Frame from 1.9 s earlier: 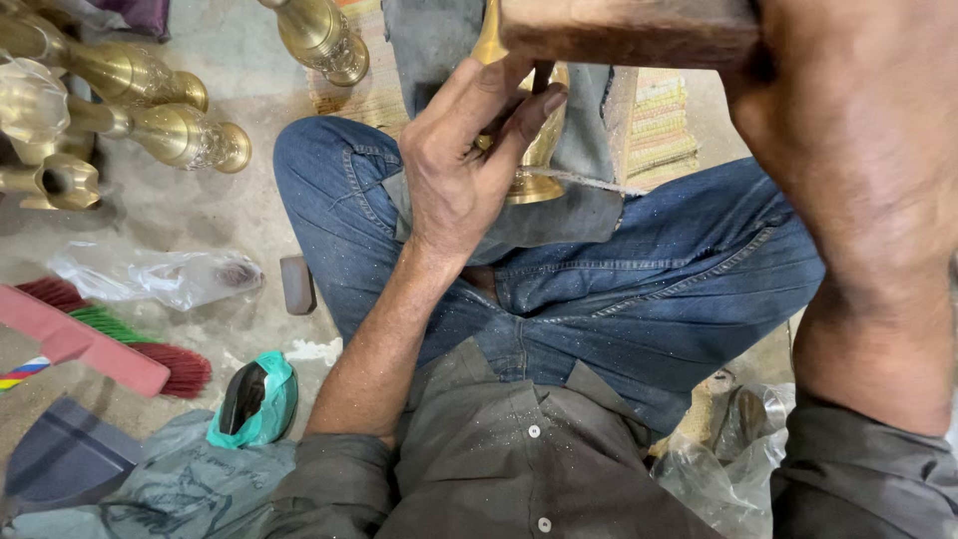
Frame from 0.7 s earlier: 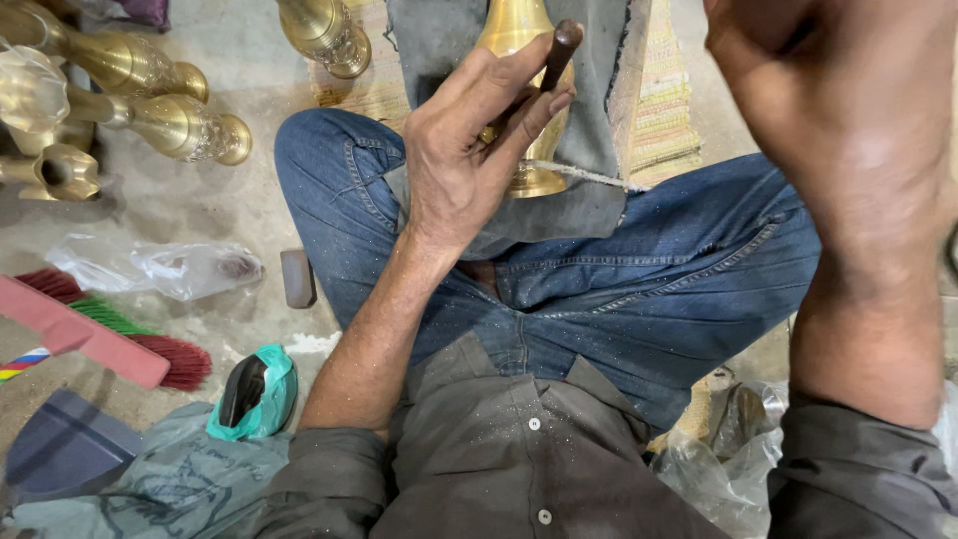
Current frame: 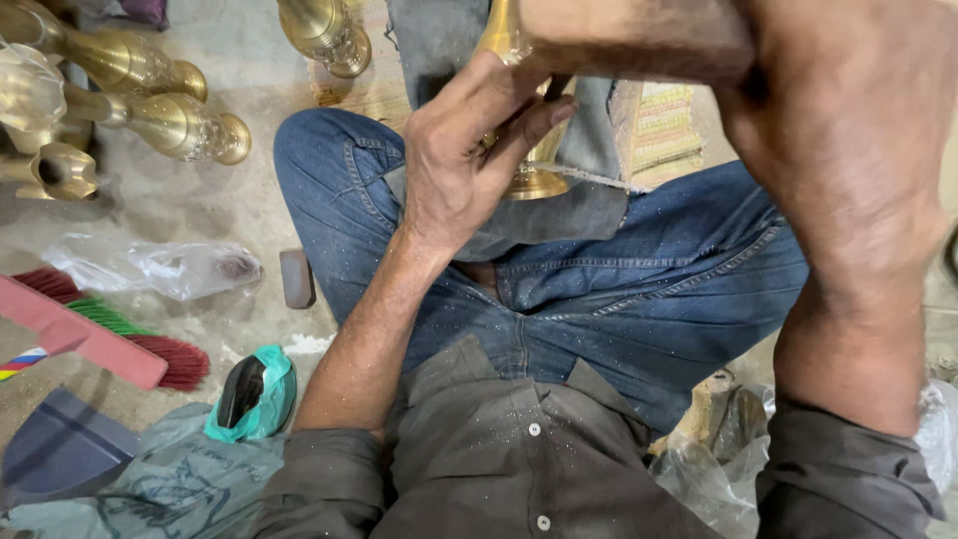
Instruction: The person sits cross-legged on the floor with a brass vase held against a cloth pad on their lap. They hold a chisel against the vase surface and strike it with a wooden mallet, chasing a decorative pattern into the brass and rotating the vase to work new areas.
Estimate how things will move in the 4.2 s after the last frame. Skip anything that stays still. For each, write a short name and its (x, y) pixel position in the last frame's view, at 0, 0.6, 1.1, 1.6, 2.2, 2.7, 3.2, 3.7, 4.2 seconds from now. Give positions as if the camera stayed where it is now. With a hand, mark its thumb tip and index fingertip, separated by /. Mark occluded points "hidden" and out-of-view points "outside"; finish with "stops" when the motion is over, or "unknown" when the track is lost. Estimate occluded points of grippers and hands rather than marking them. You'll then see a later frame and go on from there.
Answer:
dark metal chisel: (555, 88) (526, 76) (566, 85) (562, 79) stops
wooden block mallet: (659, 37) (799, 30) (694, 26) (819, 19) (750, 15) (815, 28) (814, 31) (806, 35) (691, 36)
left hand: (565, 116)/(558, 56) (542, 112)/(532, 46) (564, 129)/(565, 67) (565, 121)/(565, 54) (567, 118)/(571, 46) (568, 118)/(569, 51) (568, 119)/(570, 51) (564, 116)/(567, 45) (565, 110)/(561, 61)
right hand: (761, 69)/(756, 30) (759, 94)/(777, 67) (761, 85)/(787, 61) (766, 76)/(791, 57) (754, 76)/(776, 64) (759, 70)/(780, 63) (766, 67)/(784, 68) (769, 69)/(786, 76) (761, 75)/(781, 54)

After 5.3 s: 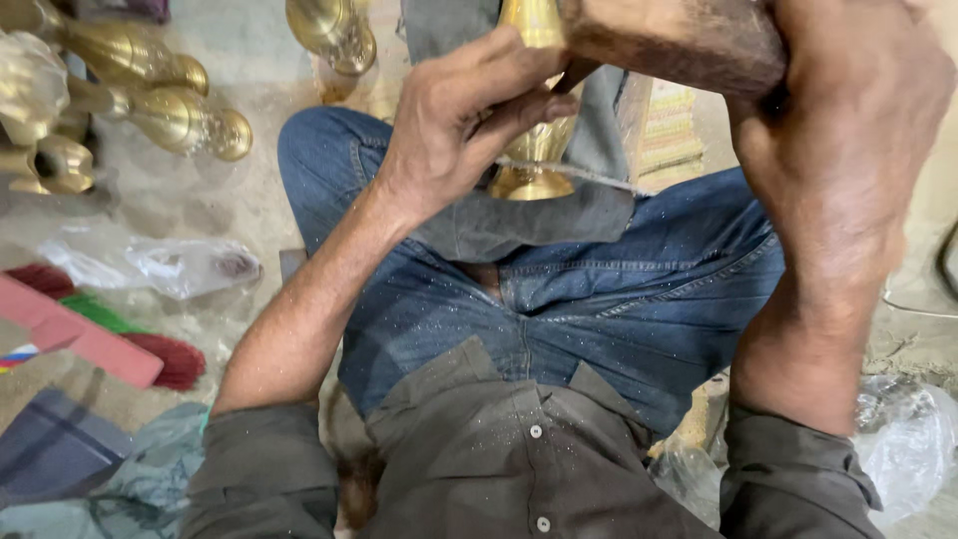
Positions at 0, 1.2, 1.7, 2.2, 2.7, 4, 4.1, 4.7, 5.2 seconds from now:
dark metal chisel: (567, 81) (570, 59) (563, 53) stops
wooden block mallet: (692, 42) (720, 27) outside (715, 4) (726, 6) (654, 8) (740, 7) (716, 16) (690, 7)
left hand: (560, 113)/(569, 59) (574, 99)/(574, 40) (564, 89)/(563, 30) (558, 90)/(557, 29) (561, 89)/(561, 24) (554, 88)/(552, 34) (558, 87)/(557, 25) stops
right hand: (749, 101)/(780, 93) (689, 68)/(743, 42) (717, 10)/(742, 16) (700, 4)/(724, 31) (706, 16)/(738, 34) (718, 9)/(742, 20) (728, 8)/(753, 11) (694, 28)/(742, 33) (694, 24)/(737, 31)

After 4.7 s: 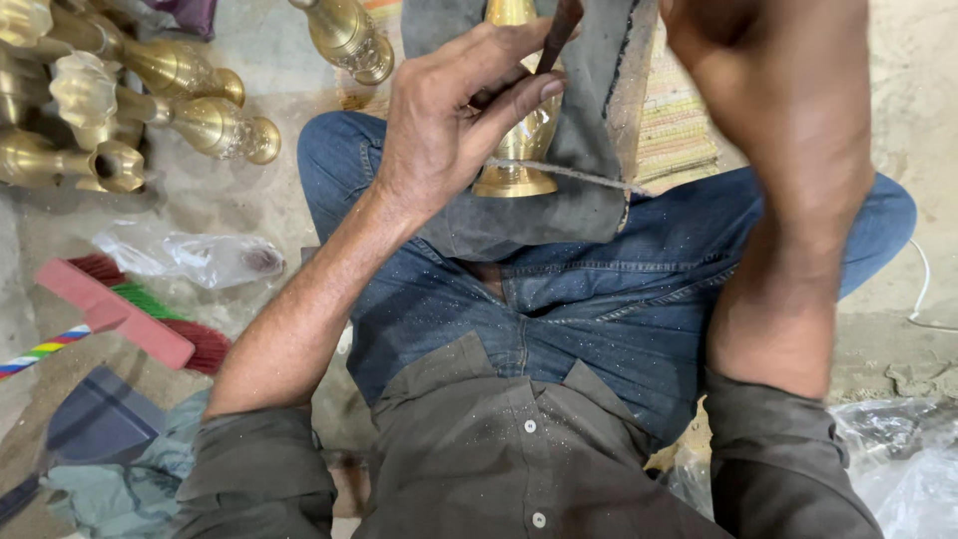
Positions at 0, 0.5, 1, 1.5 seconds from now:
dark metal chisel: (549, 55) (549, 57) (548, 64) (525, 51)
wooden block mallet: (718, 18) (689, 10) (654, 19) outside
left hand: (555, 92)/(552, 32) (554, 96)/(551, 33) (558, 96)/(549, 43) (540, 83)/(526, 23)
right hand: (696, 30)/(745, 34) (694, 26)/(737, 32) (694, 28)/(736, 30) outside

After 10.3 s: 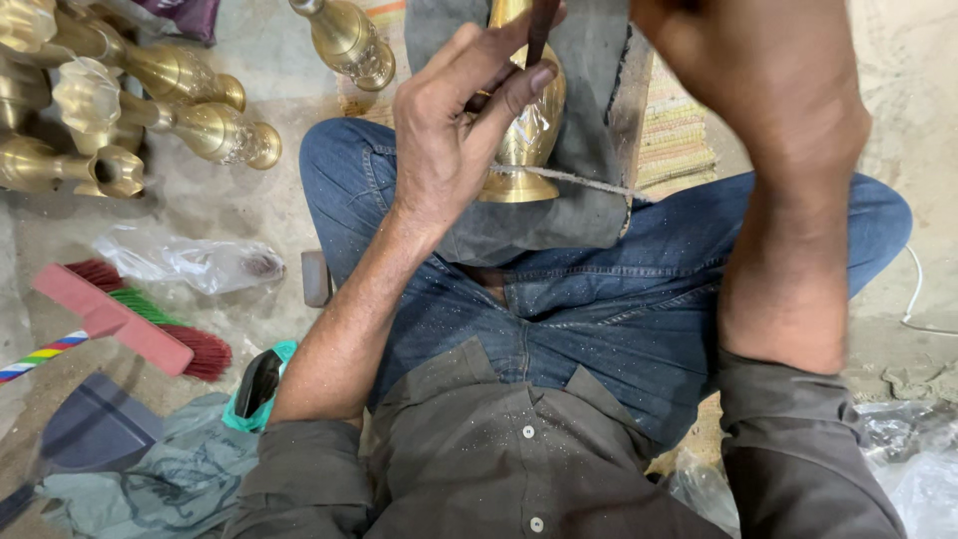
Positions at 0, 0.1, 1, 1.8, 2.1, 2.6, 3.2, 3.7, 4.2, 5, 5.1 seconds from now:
dark metal chisel: (536, 48) (520, 34) hidden hidden (524, 86) (517, 91) (508, 94) (510, 101) (512, 108) (504, 97) (508, 105)
wooden block mallet: hidden hidden (545, 29) (540, 41) (675, 20) (614, 11) (597, 13) (591, 52) (589, 45) (597, 26) (583, 41)
left hand: (544, 81)/(536, 28) (528, 72)/(521, 29) outside outside (542, 112)/(516, 59) (535, 116)/(507, 74) (531, 116)/(508, 80) (532, 119)/(510, 87) (536, 119)/(508, 84) (529, 118)/(506, 70) (530, 119)/(507, 83)

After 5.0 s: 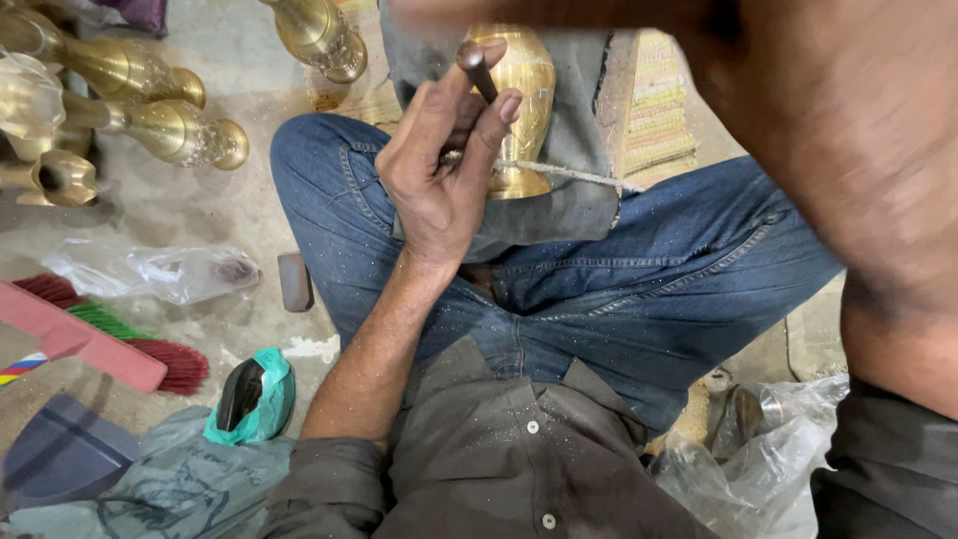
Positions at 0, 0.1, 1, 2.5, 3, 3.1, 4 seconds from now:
dark metal chisel: (486, 87) (491, 95) (489, 89) (498, 94) (500, 90) (500, 99) (504, 99)
wooden block mallet: (584, 12) (570, 28) hidden (563, 31) (669, 25) (562, 40) (573, 34)
left hand: (513, 108)/(488, 59) (514, 109)/(489, 73) (514, 110)/(487, 59) (520, 116)/(500, 73) (523, 114)/(505, 56) (520, 112)/(500, 63) (521, 120)/(506, 87)
right hand: (683, 34)/(717, 6) (686, 32)/(716, 4) (695, 27)/outside (716, 47)/(698, 20) (719, 50)/(695, 19) (729, 46)/(700, 18) (708, 49)/(701, 22)

